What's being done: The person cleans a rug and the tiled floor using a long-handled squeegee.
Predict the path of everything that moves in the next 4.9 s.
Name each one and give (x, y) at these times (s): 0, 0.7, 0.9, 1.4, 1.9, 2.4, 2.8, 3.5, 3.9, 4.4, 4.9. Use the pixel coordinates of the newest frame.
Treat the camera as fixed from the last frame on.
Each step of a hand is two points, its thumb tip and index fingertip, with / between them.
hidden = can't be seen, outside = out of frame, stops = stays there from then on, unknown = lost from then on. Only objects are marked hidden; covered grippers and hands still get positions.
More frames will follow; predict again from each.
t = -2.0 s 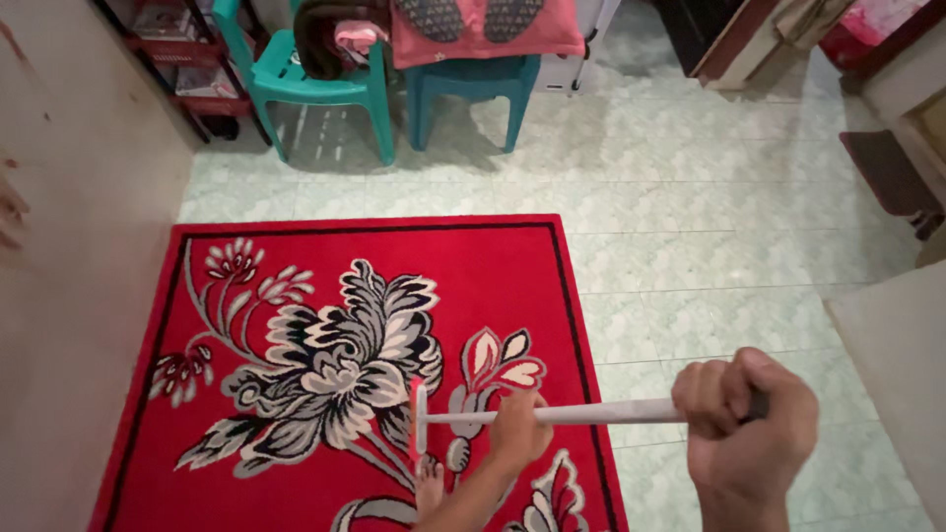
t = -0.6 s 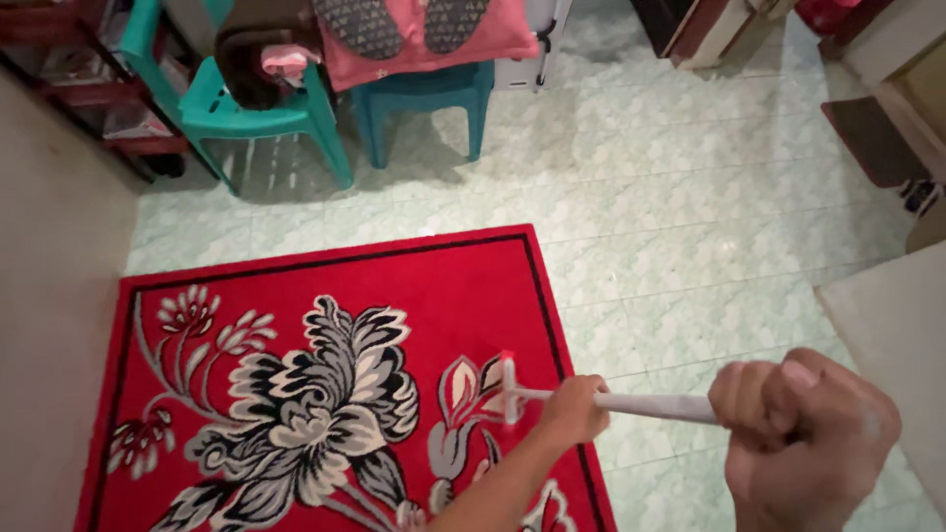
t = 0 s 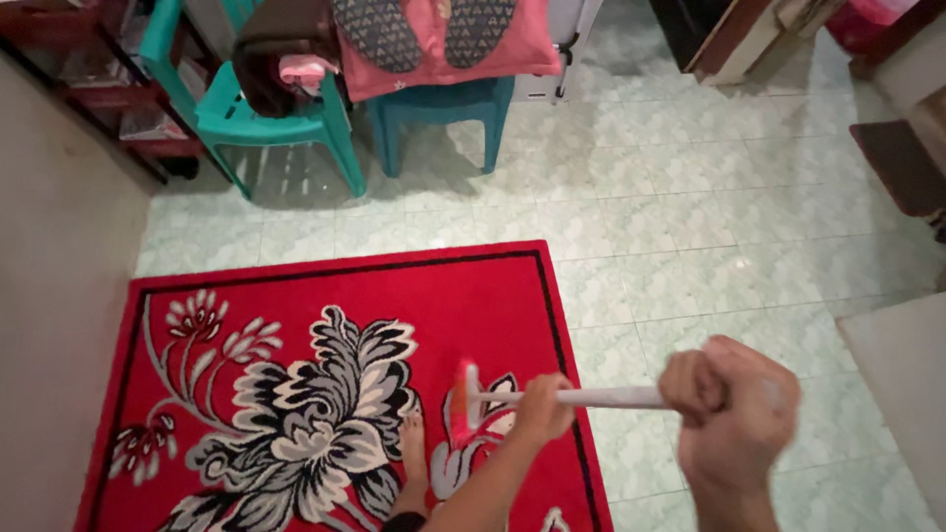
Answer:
long-handled squeegee with grey handle and red head: (584, 398) (468, 248) (496, 223) (475, 190) (523, 146) (458, 106) (475, 74) (447, 52) (493, 22) (516, 9) (497, 18)
left hand: (570, 400)/(571, 396) (474, 288)/(477, 279) (514, 267)/(516, 254) (483, 241)/(480, 230) (534, 206)/(540, 194) (465, 166)/(465, 159) (496, 146)/(501, 135) (468, 124)/(471, 116) (500, 94)/(503, 96) (495, 86)/(496, 97) (483, 93)/(481, 98)
right hand: (721, 348)/(726, 402) (550, 128)/(548, 165) (547, 98)/(546, 132) (561, 48)/(557, 81) outside/(568, 28) outside outside outside outside outside outside

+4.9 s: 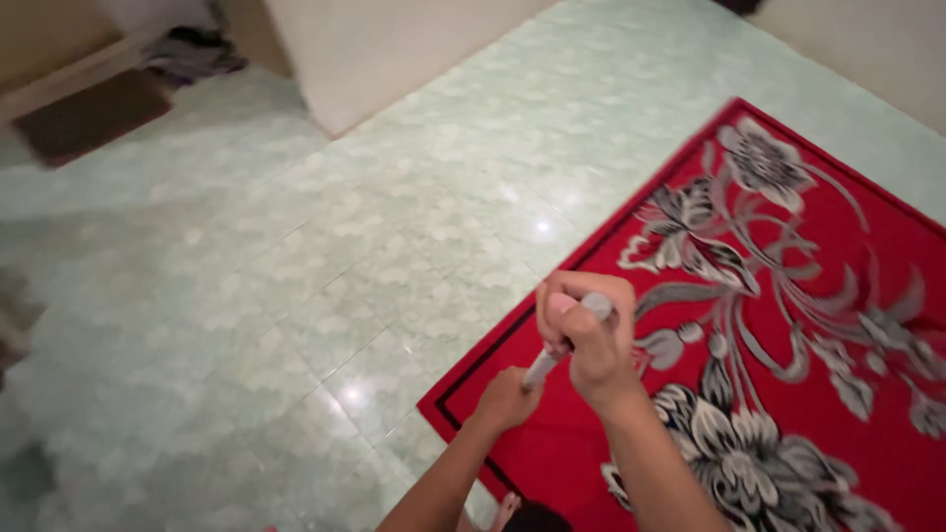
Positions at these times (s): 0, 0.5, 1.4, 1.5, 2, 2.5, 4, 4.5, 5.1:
long-handled squeegee with grey handle and red head: (540, 369) (591, 404) (546, 462) (522, 440) (452, 381) (599, 437) (715, 332) (659, 271) (669, 261)
left hand: (542, 385)/(536, 391) (575, 419)/(578, 410) (560, 482)/(568, 485) (532, 461)/(536, 464) (467, 395)/(467, 393) (606, 457)/(609, 457) (693, 374)/(688, 371) (636, 313)/(642, 308) (650, 289)/(644, 288)
right hand: (561, 303)/(566, 341) (700, 361)/(656, 394) (606, 448)/(572, 485) (587, 435)/(553, 465) (532, 419)/(499, 429) (710, 446)/(676, 488) (880, 289)/(856, 327) (743, 217)/(731, 253) (843, 244)/(799, 275)

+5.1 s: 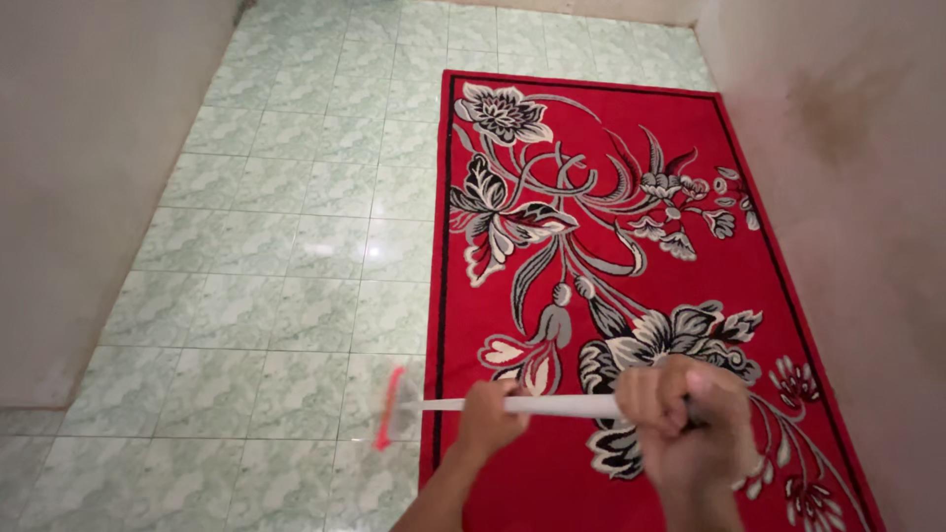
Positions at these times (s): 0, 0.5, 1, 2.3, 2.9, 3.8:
long-handled squeegee with grey handle and red head: (535, 405) (572, 349) (528, 322) (586, 220) (540, 170) (570, 112)
left hand: (526, 395)/(519, 396) (569, 359)/(569, 358) (517, 336)/(510, 335) (568, 256)/(562, 254) (537, 216)/(536, 217) (579, 165)/(576, 168)
right hand: (705, 380)/(686, 423) (643, 300)/(657, 343) (654, 260)/(651, 295) (701, 126)/(708, 160) (613, 58)/(620, 90) outside/(599, 10)

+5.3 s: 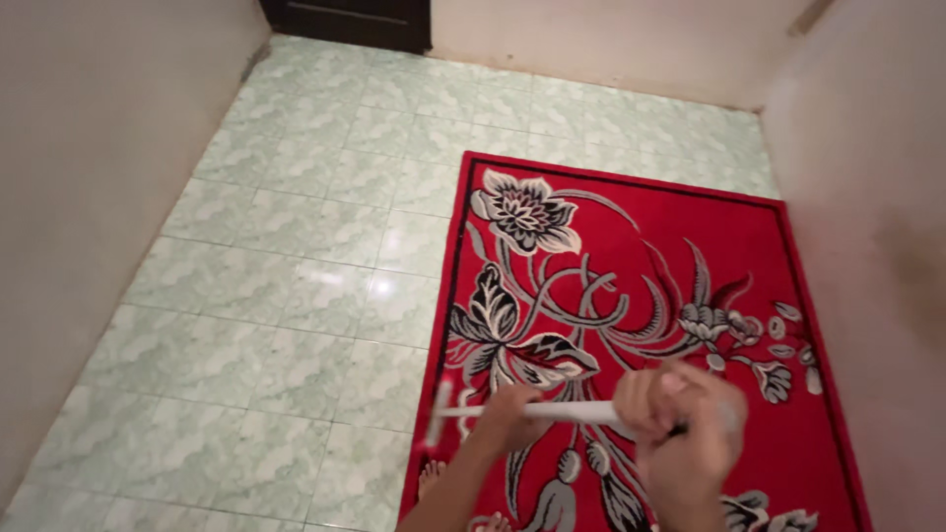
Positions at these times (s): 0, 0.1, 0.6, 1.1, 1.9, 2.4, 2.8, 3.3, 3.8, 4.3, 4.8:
long-handled squeegee with grey handle and red head: (551, 411) (518, 407) (524, 371) (552, 340) (639, 277) (557, 235) (508, 216) (559, 172) (496, 148) (589, 113) (543, 79)
left hand: (546, 418)/(543, 414) (517, 414)/(512, 408) (530, 379)/(523, 379) (552, 365)/(556, 359) (627, 311)/(622, 310) (549, 276)/(546, 275) (509, 248)/(496, 252) (561, 227)/(563, 224) (499, 191)/(487, 195) (591, 173)/(589, 172) (535, 131)/(526, 133)
right hand: (668, 384)/(674, 425) (621, 381)/(624, 423) (678, 325)/(669, 370) (627, 284)/(636, 325) (728, 191)/(744, 224) (627, 144)/(635, 174) (621, 138)/(618, 165) (597, 73)/(609, 98) (576, 51)/(576, 77) outside/(630, 23) outside/(613, 6)

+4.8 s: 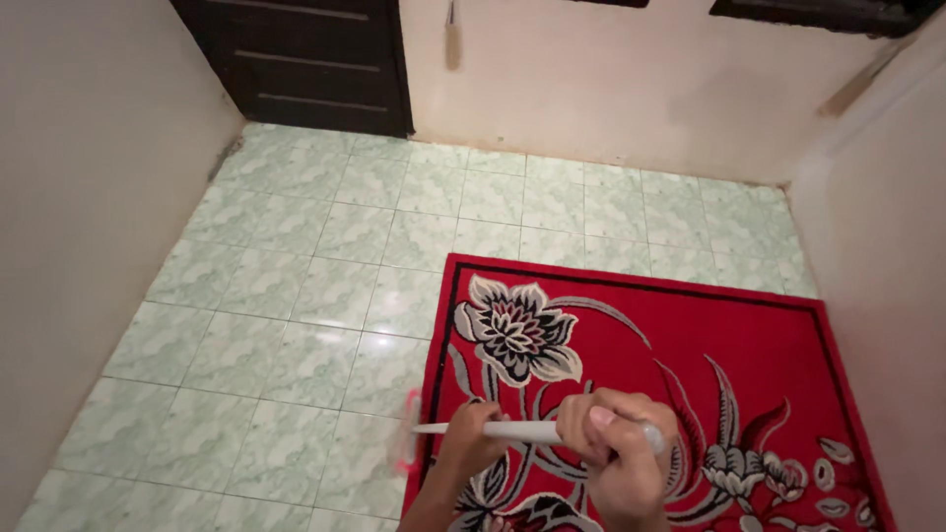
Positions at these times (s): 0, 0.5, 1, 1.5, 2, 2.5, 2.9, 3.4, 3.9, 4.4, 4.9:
long-handled squeegee with grey handle and red head: (511, 430) (595, 368) (500, 331) (499, 310) (494, 301) (550, 246) (589, 218) (527, 193) (602, 162) (502, 117) (562, 95)
left hand: (512, 424)/(498, 428) (595, 380)/(580, 378) (508, 349)/(500, 352) (519, 333)/(506, 337) (511, 326)/(505, 333) (559, 283)/(555, 281) (587, 267)/(586, 265) (517, 232)/(507, 234) (600, 216)/(596, 219) (503, 175)/(499, 171) (567, 157)/(569, 153)
right hand: (603, 419)/(610, 456) (696, 331)/(700, 367) (558, 286)/(564, 318) (590, 240)/(583, 279) (560, 230)/(558, 264) (649, 147)/(643, 181) (660, 112)/(662, 142) (640, 104)/(637, 127) (642, 45)/(649, 69) (557, 9)/(556, 38) outside

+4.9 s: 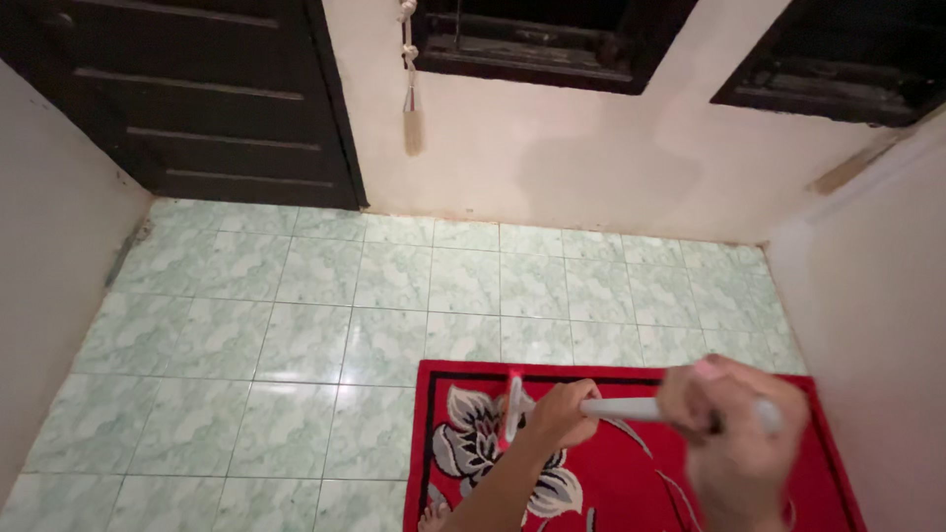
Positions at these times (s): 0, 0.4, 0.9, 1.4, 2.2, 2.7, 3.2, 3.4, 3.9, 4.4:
long-handled squeegee with grey handle and red head: (606, 408) (531, 370) (560, 330) (592, 308) (499, 295) (600, 328) outside outside outside outside
left hand: (593, 411)/(595, 402) (520, 387)/(516, 376) (537, 346)/(533, 341) (576, 336)/(576, 334) (494, 321)/(490, 319) (559, 337)/(551, 338) (843, 396)/(838, 391) outside outside outside
right hand: (719, 375)/(720, 426) (620, 322)/(628, 362) (709, 267)/(700, 305) (688, 233)/(697, 271) (568, 223)/(579, 258) (800, 281)/(791, 312) outside outside outside outside

